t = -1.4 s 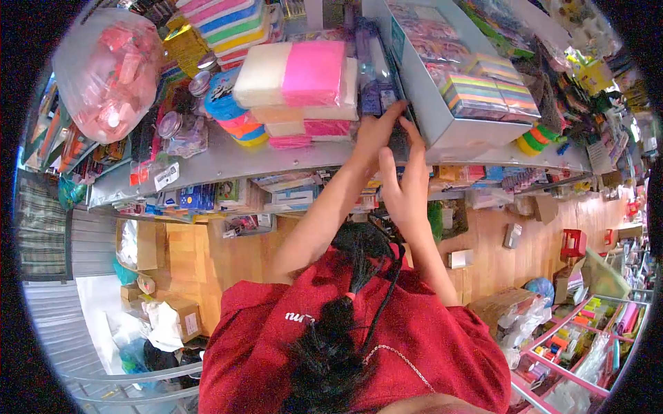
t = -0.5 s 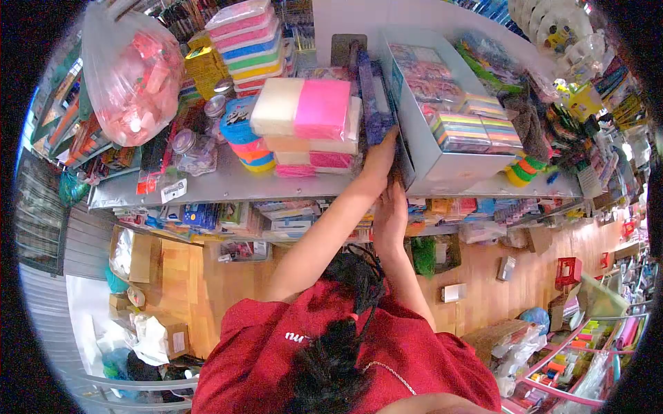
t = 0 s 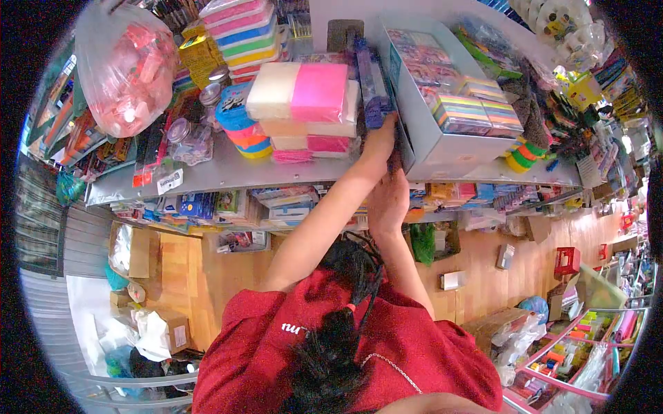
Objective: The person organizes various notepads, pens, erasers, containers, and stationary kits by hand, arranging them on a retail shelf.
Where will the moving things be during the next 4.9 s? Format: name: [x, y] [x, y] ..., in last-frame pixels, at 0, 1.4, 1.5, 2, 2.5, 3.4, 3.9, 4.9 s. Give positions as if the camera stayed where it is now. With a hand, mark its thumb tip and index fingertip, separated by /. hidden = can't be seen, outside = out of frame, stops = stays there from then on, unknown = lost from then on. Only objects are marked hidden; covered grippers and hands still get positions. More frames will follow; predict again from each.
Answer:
thick stack of purple packaged rulers: [378, 88] [379, 106] [379, 107] [386, 109] [393, 123] [372, 163] [346, 201] [320, 211]
left hand: [393, 112]/[399, 123] [392, 136]/[397, 153] [394, 134]/[402, 153] [399, 125]/[402, 131] [403, 115]/[411, 120] [373, 176]/[384, 189] [319, 226]/[350, 232] [284, 258]/[277, 226]
right hand: [401, 168]/[387, 149] [404, 191]/[394, 175] [405, 190]/[393, 173] [407, 191]/[392, 175] [405, 199]/[390, 181] [406, 182]/[382, 180] [375, 176]/[342, 177] [317, 222]/[323, 200]

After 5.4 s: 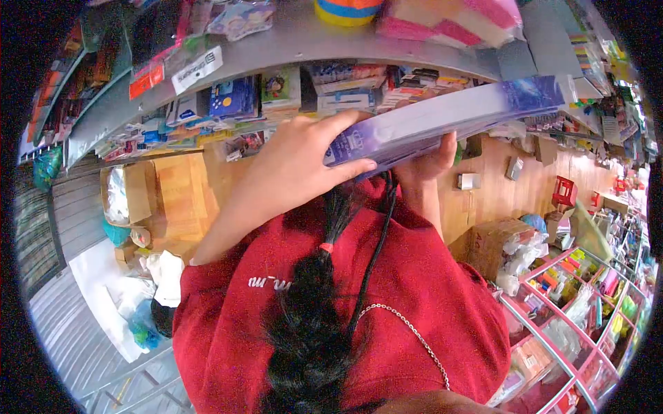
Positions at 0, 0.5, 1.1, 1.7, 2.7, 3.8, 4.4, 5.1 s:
thick stack of purple packaged rulers: [445, 122] [274, 131] [236, 135] [215, 125] [177, 120] [368, 96] [518, 118] [160, 175]
left hand: [372, 171]/[355, 118] [260, 184]/[247, 134] [227, 191]/[219, 142] [212, 174]/[192, 134] [192, 166]/[188, 127] [356, 159]/[347, 127] [485, 174]/[469, 124] [219, 156]/[187, 150]
right hand: [453, 136]/[425, 90] [348, 134]/[341, 83] [300, 138]/[294, 87] [264, 123]/[254, 97] [176, 125]/[185, 114] [338, 146]/[351, 105] [501, 145]/[495, 126] [146, 159]/[156, 122]

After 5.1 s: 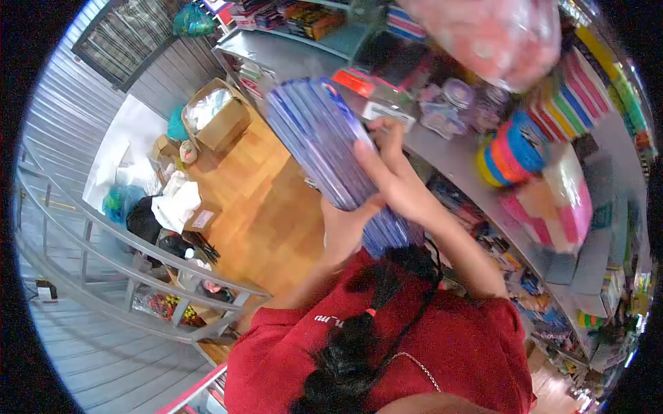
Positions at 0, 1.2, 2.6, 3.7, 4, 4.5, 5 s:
thick stack of purple packaged rulers: [334, 157] [271, 48] hidden [297, 49] stops
small bundle of assorted packaged rulers: hidden hidden [573, 197] [548, 187] [549, 188] [559, 187] [562, 192]
left hand: [386, 193]/[360, 164] [276, 46]/[268, 69] [598, 166]/[591, 154] [577, 173]/[565, 163] [579, 170]/[566, 166] [583, 167]/[575, 168] [585, 175]/[576, 170]
right hand: [358, 145]/[370, 129] [282, 36]/[285, 30] [560, 320]/[559, 311] [566, 321]/[563, 314] stops

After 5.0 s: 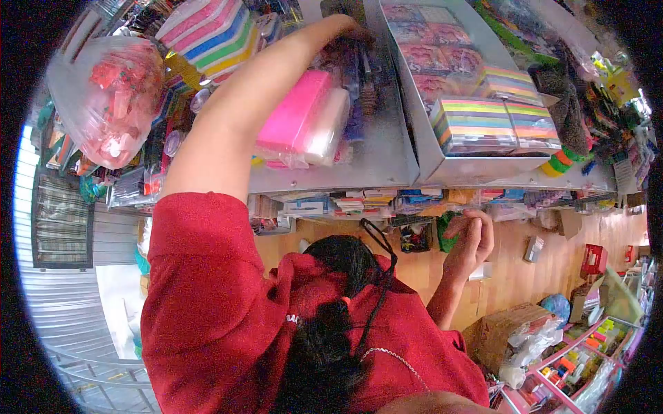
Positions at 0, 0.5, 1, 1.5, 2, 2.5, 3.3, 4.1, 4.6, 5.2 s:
small bundle of assorted packaged rulers: [363, 79] [363, 78] [362, 74] [362, 75] [366, 66] [365, 26] [378, 14] [339, 124] [147, 325] [118, 312]
single purple packaged ruler: hidden hidden hidden hidden [354, 82] [356, 64] [388, 64] [335, 230] [163, 341] [144, 322]
left hand: [369, 37]/[358, 43] [370, 42]/[360, 46] [370, 34]/[364, 41] [376, 35]/[369, 41] [374, 23]/[370, 28] outside/[360, 10] outside [288, 42]/[336, 57] [145, 338]/[152, 314] [121, 322]/[120, 298]
right hand: [477, 218]/[465, 212] [478, 217]/[467, 211] [485, 218]/[474, 211] [484, 225]/[472, 219] [483, 228]/[471, 220] [469, 229]/[457, 223] [456, 256]/[444, 245] [369, 291]/[358, 266] [236, 331]/[233, 340] [164, 323]/[180, 333]

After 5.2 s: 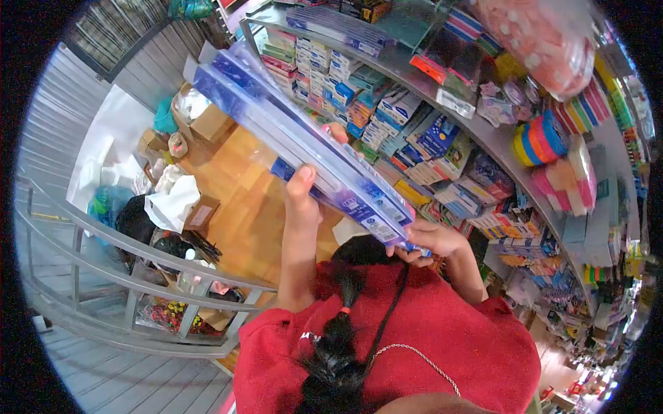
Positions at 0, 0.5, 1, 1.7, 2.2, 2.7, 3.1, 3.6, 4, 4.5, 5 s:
small bundle of assorted packaged rulers: [295, 145] [242, 77] [191, 30] [340, 26] [349, 34] [351, 30] [345, 34] [346, 21] [350, 17] stops
single purple packaged ruler: [347, 207] [348, 121] [342, 22] hidden hidden hidden hidden hidden hidden hidden hidden
left hand: [306, 172]/[322, 126] [218, 54]/[229, 33] [190, 9]/[191, 1] [288, 9]/outside [321, 16]/outside outside [317, 2]/outside outside outside unknown
right hand: [406, 232]/[389, 257] [404, 114]/[398, 146] [379, 26]/[384, 32] [389, 1]/outside [348, 26]/[361, 7] [358, 13]/[366, 4] [353, 13]/[360, 8] [371, 18]/[373, 11] [448, 115]/[449, 105] [512, 309]/[512, 304] [560, 299]/[564, 293]

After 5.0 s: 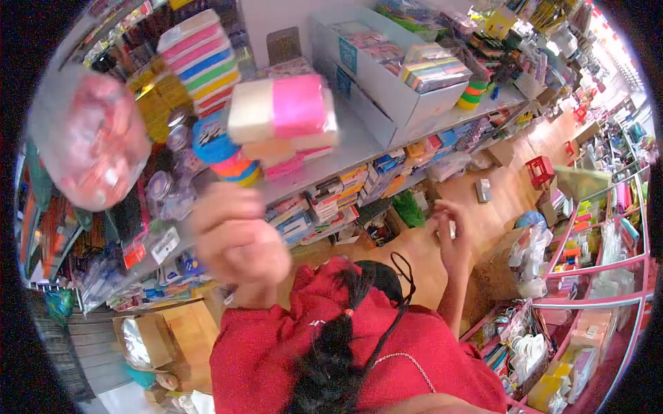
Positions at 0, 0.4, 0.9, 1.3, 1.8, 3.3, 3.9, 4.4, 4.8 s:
white cardboard box of colorful notepads: [394, 75] [394, 75] [398, 72] [394, 75] [383, 77] [374, 61] [371, 55] [364, 46] [378, 58]
left hand: [241, 261]/[246, 228] [408, 131]/[401, 107] [418, 130]/[369, 110] [420, 128]/[379, 115] [392, 132]/[375, 130] [393, 69]/[392, 70] [401, 74]/[403, 75] [389, 61]/[391, 61] [398, 64]/[398, 66]
right hand: [442, 217]/[439, 206] [462, 124]/[467, 108] [442, 109]/[436, 93] [434, 114]/[427, 104] [431, 114]/[424, 96] unknown

